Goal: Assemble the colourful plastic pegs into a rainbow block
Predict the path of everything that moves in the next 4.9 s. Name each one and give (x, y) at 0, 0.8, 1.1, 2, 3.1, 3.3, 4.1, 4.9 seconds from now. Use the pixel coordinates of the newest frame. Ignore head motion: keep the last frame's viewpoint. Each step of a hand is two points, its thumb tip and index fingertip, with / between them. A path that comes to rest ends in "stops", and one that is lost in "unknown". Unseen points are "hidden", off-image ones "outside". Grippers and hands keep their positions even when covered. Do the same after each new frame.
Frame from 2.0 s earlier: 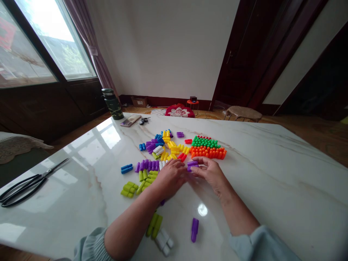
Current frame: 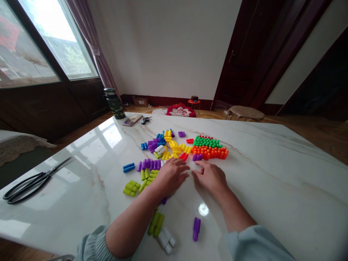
purple plastic peg: (196, 229) (196, 229) (196, 229) (196, 229) (196, 229) (196, 229) (196, 229) (183, 167)
purple plastic peg: hidden hidden hidden outside outside outside outside (194, 213)
bunch of purple pegs: (149, 165) (155, 162) (156, 161) (167, 179) (167, 176) (167, 176) (161, 173) (157, 168)
left hand: (187, 174)/(191, 171) (158, 166)/(158, 158) (157, 164)/(158, 157) (183, 164)/(181, 160) (180, 159)/(178, 158) (181, 159)/(179, 158) (173, 155)/(172, 153) (166, 150)/(167, 150)
right hand: (195, 170)/(195, 163) (195, 171)/(195, 164) (196, 171)/(195, 164) (195, 163)/(191, 158) (212, 160)/(214, 159) (209, 162)/(210, 163) outside (179, 172)/(181, 165)

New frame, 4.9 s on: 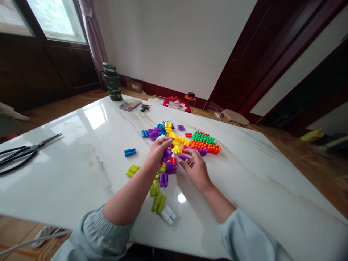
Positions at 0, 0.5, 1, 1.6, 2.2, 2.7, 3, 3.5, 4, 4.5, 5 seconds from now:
purple plastic peg: (206, 192) (202, 156) (202, 156) (202, 156) (202, 156) (202, 156) (202, 156) (202, 156) (202, 156) (202, 156) hidden
bunch of purple pegs: (166, 155) (170, 156) (174, 157) (174, 159) (175, 159) (175, 161) (176, 160) (185, 174) (183, 173) (183, 163) (189, 165)
small cluster of purple pegs: (171, 167) (173, 167) (210, 157) (216, 157) (216, 157) (216, 154) (215, 152) (222, 152) stops
left hand: (175, 139)/(173, 140) (178, 141)/(175, 141) (181, 144)/(176, 142) (182, 145)/(178, 144) (181, 146)/(178, 144) (181, 147)/(178, 145) (182, 147)/(179, 145) (195, 167)/(197, 157) (191, 165)/(192, 151) (189, 150)/(188, 149) (190, 153)/(188, 154)
right hand: (182, 161)/(184, 155) (171, 171)/(175, 164) (208, 160)/(207, 154) (215, 160)/(213, 155) (211, 160)/(218, 152) (210, 156)/(215, 159) (209, 157)/(210, 159) (197, 162)/(192, 158) (196, 163)/(190, 153) (189, 165)/(190, 154) (187, 170)/(185, 162)

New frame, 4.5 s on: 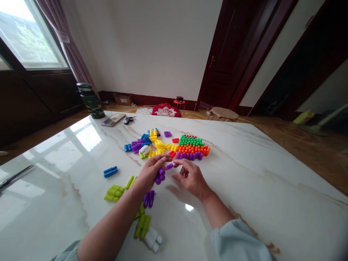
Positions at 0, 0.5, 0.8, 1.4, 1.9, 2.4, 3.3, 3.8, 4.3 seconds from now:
bunch of purple pegs: (160, 176) (165, 177) (175, 165) (184, 158) (210, 155) stops
bunch of purple pegs: (136, 146) (136, 146) (136, 146) (136, 146) (136, 146) (136, 146) (140, 146) (142, 147) (146, 148)
left hand: (169, 158)/(171, 157) (172, 161)/(173, 163) (173, 160)/(172, 168) (173, 164)/(173, 163) (171, 163)/(172, 164) (172, 164)/(172, 164) (138, 154)/(149, 139) (142, 152)/(145, 139) (146, 153)/(151, 144)
right hand: (173, 175)/(173, 162) (169, 181)/(164, 173) (176, 168)/(176, 163) (188, 162)/(189, 159) (208, 157)/(209, 154) (208, 158)/(209, 153) (209, 157)/(205, 153) (208, 156)/(204, 153) (206, 156)/(201, 154)

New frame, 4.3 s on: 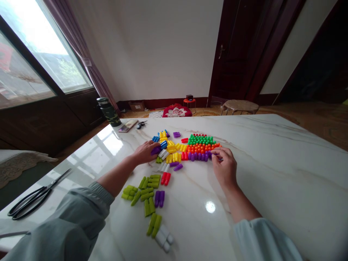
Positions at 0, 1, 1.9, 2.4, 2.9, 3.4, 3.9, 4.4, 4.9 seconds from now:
bunch of purple pegs: (156, 150) (176, 166) (169, 165) (176, 167) (176, 169) stops
small cluster of purple pegs: hidden hidden hidden hidden hidden (203, 174) (199, 181) (194, 195) (198, 167)
left hand: (156, 155)/(161, 146) (172, 160)/(181, 160) (165, 159)/(174, 156) (172, 160)/(179, 157) (175, 164)/(178, 156) (175, 163)/(175, 156) stops
right hand: (216, 155)/(211, 153) (193, 172)/(186, 166) (202, 165)/(202, 168) (190, 166)/(190, 160) (184, 173)/(183, 168) (209, 165)/(200, 162) (199, 190)/(193, 177) (194, 195)/(192, 178) (197, 170)/(194, 161)

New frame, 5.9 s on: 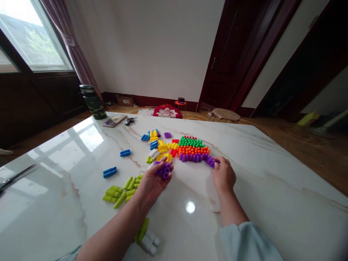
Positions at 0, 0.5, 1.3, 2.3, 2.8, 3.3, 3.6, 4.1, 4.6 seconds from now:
bunch of purple pegs: (164, 170) (163, 170) (166, 169) (165, 170) (166, 170) (165, 170) (169, 169) (181, 169) (181, 175)
purple plastic peg: hidden hidden (176, 175) (187, 165) (186, 164) (181, 161) stops
left hand: (164, 164)/(165, 157) (165, 164)/(165, 157) (165, 161)/(173, 156) (167, 163)/(173, 159) (166, 164)/(172, 158) (167, 163)/(172, 158) (170, 165)/(174, 157) (184, 177)/(182, 168) (183, 176)/(177, 159)
right hand: (218, 164)/(214, 159) (212, 163)/(214, 159) (175, 180)/(172, 168) (194, 165)/(195, 164) (186, 170)/(185, 172) (183, 171)/(180, 165) (180, 171)/(178, 159) (180, 169)/(185, 171) (183, 174)/(179, 166)

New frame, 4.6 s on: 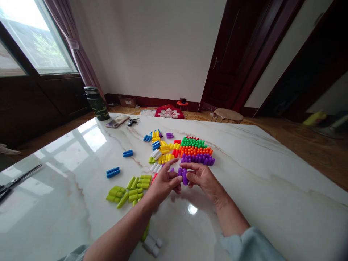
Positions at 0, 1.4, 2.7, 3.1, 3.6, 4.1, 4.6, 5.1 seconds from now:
bunch of purple pegs: (183, 175) (195, 163) (195, 162) (195, 162) (195, 162) (195, 162) (195, 162) hidden
left hand: (185, 176)/(179, 160) (188, 180)/(187, 177) (183, 172)/(181, 176) (190, 179)/(186, 184) (172, 163)/(170, 162) (87, 222)/(106, 202) (149, 235)/(142, 194) (141, 201)/(141, 181)
right hand: (186, 175)/(181, 166) (200, 165)/(200, 163) (185, 174)/(181, 164) (182, 177)/(180, 173) (185, 189)/(179, 178) (184, 190)/(180, 179) (186, 190)/(180, 180) (175, 142)/(169, 140)

